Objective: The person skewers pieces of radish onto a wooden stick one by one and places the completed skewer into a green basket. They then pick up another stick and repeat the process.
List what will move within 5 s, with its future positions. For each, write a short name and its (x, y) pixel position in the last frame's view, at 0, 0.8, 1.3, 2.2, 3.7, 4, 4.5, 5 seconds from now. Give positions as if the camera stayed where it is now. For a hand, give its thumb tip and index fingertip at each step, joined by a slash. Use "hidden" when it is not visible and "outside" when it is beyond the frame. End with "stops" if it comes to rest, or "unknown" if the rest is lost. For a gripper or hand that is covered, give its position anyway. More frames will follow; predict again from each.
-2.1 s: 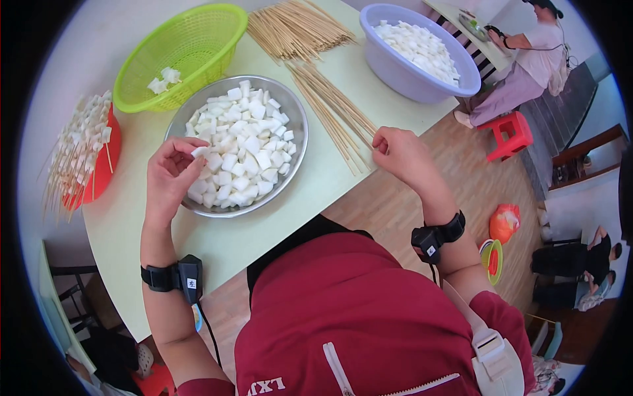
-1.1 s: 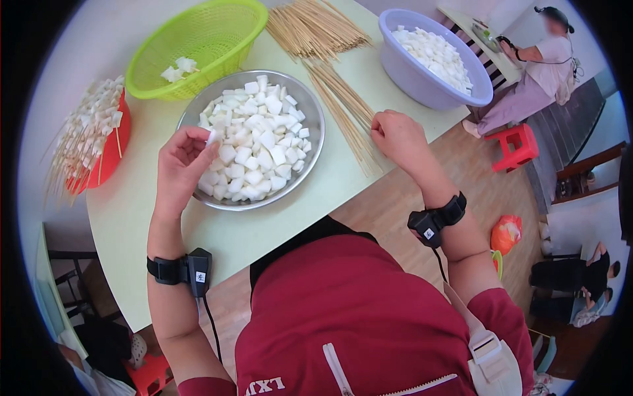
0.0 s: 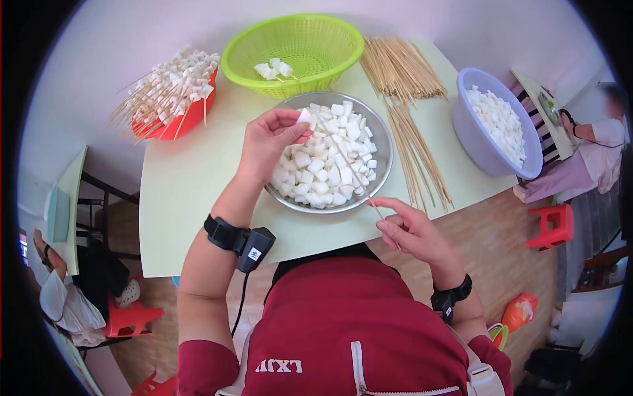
wooden skewer: (351, 168) (343, 170) (347, 171) (311, 114) (384, 154) (390, 161) (400, 151) (365, 165)
white radish piece: (305, 117) (308, 119) (307, 118) (326, 136) (401, 185) (403, 189) (412, 183) (395, 198)
left hand: (302, 126)/(302, 116) (307, 129)/(304, 118) (307, 129)/(304, 118) (322, 148)/(321, 132) (302, 133)/(301, 127) (312, 128)/(313, 120) (355, 136)/(354, 126) (313, 130)/(312, 124)
right hand: (382, 224)/(369, 207) (380, 227)/(369, 213) (381, 218)/(368, 207) (348, 164)/(343, 166) (409, 199)/(395, 197) (413, 203)/(398, 202) (419, 199)/(406, 198) (408, 210)/(395, 212)

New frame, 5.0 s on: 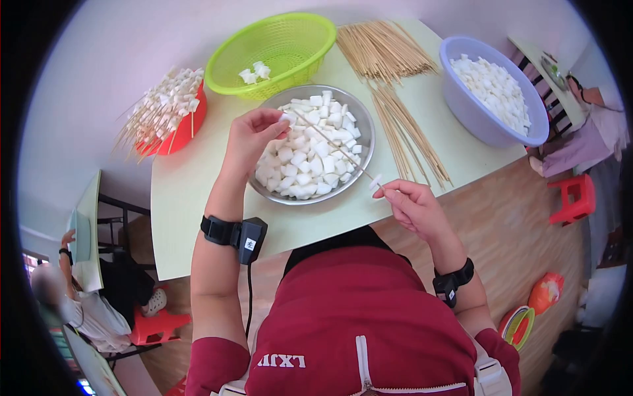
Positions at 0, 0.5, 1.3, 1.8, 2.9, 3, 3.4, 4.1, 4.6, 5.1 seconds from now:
wooden skewer: (340, 150) (319, 162) (321, 166) (318, 162) (274, 124) (276, 125) (352, 134) (317, 168) (318, 163) (309, 162)
white radish piece: (376, 181) (360, 192) (358, 197) (346, 189) (306, 157) (307, 158) (376, 160) (362, 198) (362, 193) (350, 198)
white radish piece: (287, 118) (265, 126) (270, 126) (274, 128) (296, 143) (296, 144) (366, 151) (352, 191) (350, 186) (338, 190)
left hand: (287, 124)/(286, 118) (263, 132)/(262, 123) (270, 134)/(267, 127) (273, 138)/(271, 128) (295, 153)/(293, 143) (295, 153)/(293, 141) (265, 142)/(265, 134) (265, 138)/(263, 131) (264, 135)/(260, 128) (258, 131)/(253, 126)
right hand: (391, 192)/(378, 195) (373, 200)/(364, 205) (367, 207)/(359, 208) (357, 195)/(347, 200) (317, 163)/(307, 172) (319, 163)/(309, 171) (384, 173)/(369, 179) (374, 206)/(363, 215) (370, 199)/(362, 206) (355, 204)/(352, 209)

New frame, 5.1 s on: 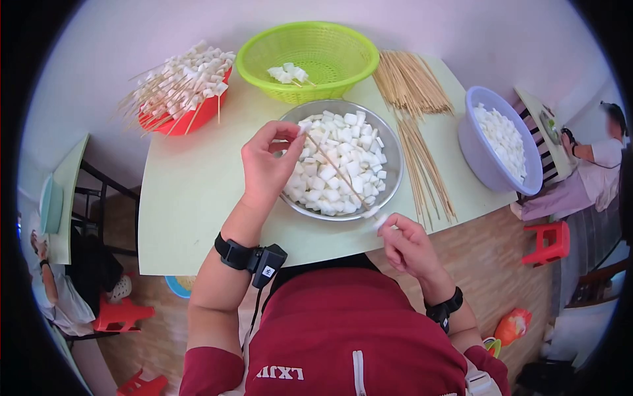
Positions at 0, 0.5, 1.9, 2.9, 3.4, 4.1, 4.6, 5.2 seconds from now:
wooden skewer: (346, 180) (345, 173) (328, 146) (380, 161) (355, 159) (343, 168) (343, 167) (340, 155)
white radish piece: (381, 222) (379, 213) (361, 186) (396, 196) (393, 204) (380, 208) (380, 206) (380, 190)
white radish piece: (371, 212) (371, 202) (357, 181) (392, 187) (385, 196) (373, 199) (372, 198) (371, 180)
white radish piece: (302, 129) hidden (336, 157) (385, 168) (375, 182) (362, 186) (362, 185) (355, 169)
white radish piece: hidden hidden hidden hidden hidden (293, 120) (293, 119) (309, 129)
right hand: (386, 228)/(381, 232) (387, 216)/(378, 224) (368, 185)/(357, 202) (407, 198)/(393, 210) (401, 205)/(389, 217) (390, 206)/(381, 220) (390, 206)/(382, 218) (388, 190)/(378, 200)

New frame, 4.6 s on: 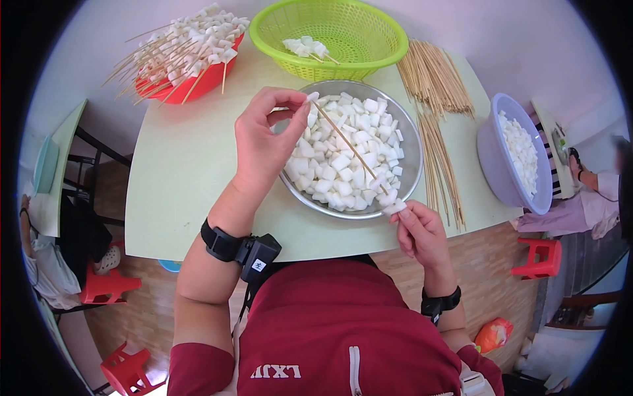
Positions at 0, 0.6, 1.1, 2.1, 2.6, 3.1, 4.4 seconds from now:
wooden skewer: (360, 158) (360, 146) (351, 133) (386, 142) (370, 158) (362, 162) (357, 156)
white radish piece: (395, 207) (399, 191) (386, 180) (407, 191) (402, 204) (400, 207) (389, 202)
white radish piece: (388, 197) (391, 179) (378, 170) (403, 179) (396, 194) (392, 199) (384, 192)
white radish piece: (378, 181) (375, 164) (364, 149) (396, 160) (385, 177) (381, 183) (371, 171)
white radish piece: (312, 98) (329, 112) (346, 128) (391, 147) (378, 167) (372, 172) (365, 159)
white radish piece: hidden hidden hidden hidden (327, 124) (311, 103) (306, 95)
left hand: (306, 109)/(303, 98) (318, 119)/(319, 108) (335, 136)/(339, 126) (336, 165)/(338, 151) (322, 133)/(321, 119) (308, 114)/(303, 102) (303, 110)/(299, 99)
right hand: (406, 209)/(395, 221) (409, 193)/(395, 202) (392, 185)/(377, 196) (417, 194)/(403, 203) (412, 205)/(400, 218) (410, 210)/(397, 223) (401, 203)/(386, 218)

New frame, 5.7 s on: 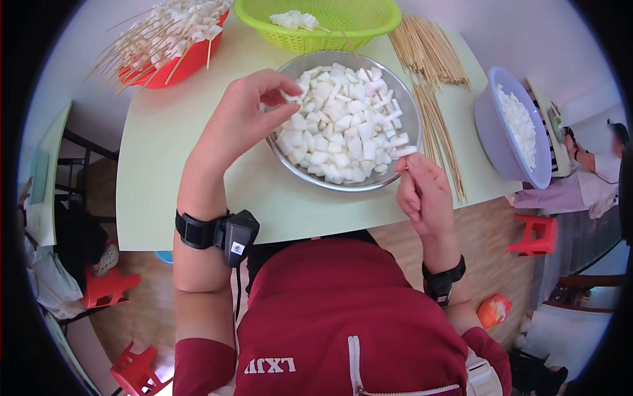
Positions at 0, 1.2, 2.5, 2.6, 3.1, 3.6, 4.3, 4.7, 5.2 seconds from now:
wooden skewer: (381, 109) (356, 138) (355, 131) (354, 129) (344, 114) (350, 121) (374, 125) (351, 138) (351, 140)
white radish piece: (405, 151) (396, 184) (384, 176) (384, 174) (382, 163) (380, 168) (398, 173) (389, 188) (388, 189)
white radish piece: (400, 141) (389, 175) (380, 166) (379, 163) (375, 156) (374, 161) (395, 166) (384, 179) (383, 180)
white radish piece: hidden (377, 157) (367, 147) (366, 143) (359, 136) (364, 137) (387, 143) (371, 162) (369, 163)
white radish piece: hidden (367, 145) (357, 134) (357, 130) (349, 123) (354, 124) (378, 132) (361, 151) (359, 152)
white radish piece: hidden (354, 130) (343, 120) (343, 116) (336, 107) (342, 107) (369, 115) (349, 134) (348, 134)
white radish piece: hidden (303, 76) (319, 78) (315, 75) (327, 86) (334, 90) (361, 101) (337, 120) (335, 120)
left hand: (295, 105)/(296, 92) (298, 83)/(294, 74) (310, 89)/(305, 77) (310, 90)/(305, 78) (321, 98)/(317, 85) (327, 103)/(325, 89) (283, 133)/(289, 120) (293, 90)/(291, 79) (292, 82)/(288, 73)
right hand: (415, 158)/(397, 169) (408, 186)/(396, 201) (395, 178)/(379, 186) (394, 177)/(376, 187) (388, 171)/(369, 183) (392, 173)/(377, 192) (411, 175)/(396, 192) (400, 189)/(387, 209) (399, 191)/(386, 208)

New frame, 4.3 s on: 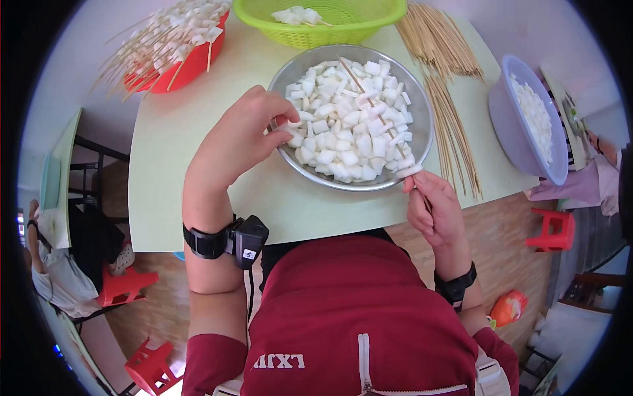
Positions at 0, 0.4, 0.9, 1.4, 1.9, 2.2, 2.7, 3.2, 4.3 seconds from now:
wooden skewer: (382, 121) (358, 135) (358, 137) (356, 133) (356, 130) (355, 128) (351, 119) (354, 120) (401, 125)
white radish piece: (408, 171) (399, 187) (398, 188) (398, 184) (393, 181) (391, 178) (385, 169) (387, 170) (428, 177)
white radish piece: (405, 163) (394, 178) (392, 179) (390, 175) (387, 172) (385, 170) (380, 161) (382, 162) (422, 169)
white radish piece: (397, 140) (380, 160) (378, 161) (376, 156) (374, 149) (371, 148) (367, 139) (368, 138) (414, 147)
white radish piece: (387, 128) (369, 149) (367, 150) (366, 144) (362, 137) (360, 136) (356, 125) (357, 124) (407, 134)
white radish piece: (377, 111) (356, 131) (355, 131) (352, 128) (350, 121) (346, 119) (341, 109) (342, 108) (398, 115)
white radish piece: (367, 96) (343, 117) (341, 117) (338, 114) (333, 108) (332, 105) (329, 92) (331, 90) (391, 99)
white radish piece: hidden (300, 79) (299, 70) (301, 69) (304, 66) (307, 68) (321, 76) (325, 77) (384, 86)
left hand: (288, 133)/(293, 119) (295, 88)/(293, 77) (293, 80)/(289, 71) (298, 81)/(291, 71) (301, 78)/(295, 71) (307, 84)/(301, 74) (318, 91)/(312, 77) (320, 90)/(316, 77) (296, 141)/(296, 131)
right hand: (422, 173)/(407, 191) (411, 188)/(398, 208) (410, 190)/(396, 208) (406, 187)/(388, 199) (400, 183)/(384, 196) (397, 183)/(381, 195) (397, 174)/(380, 192) (401, 175)/(383, 198) (434, 182)/(416, 195)

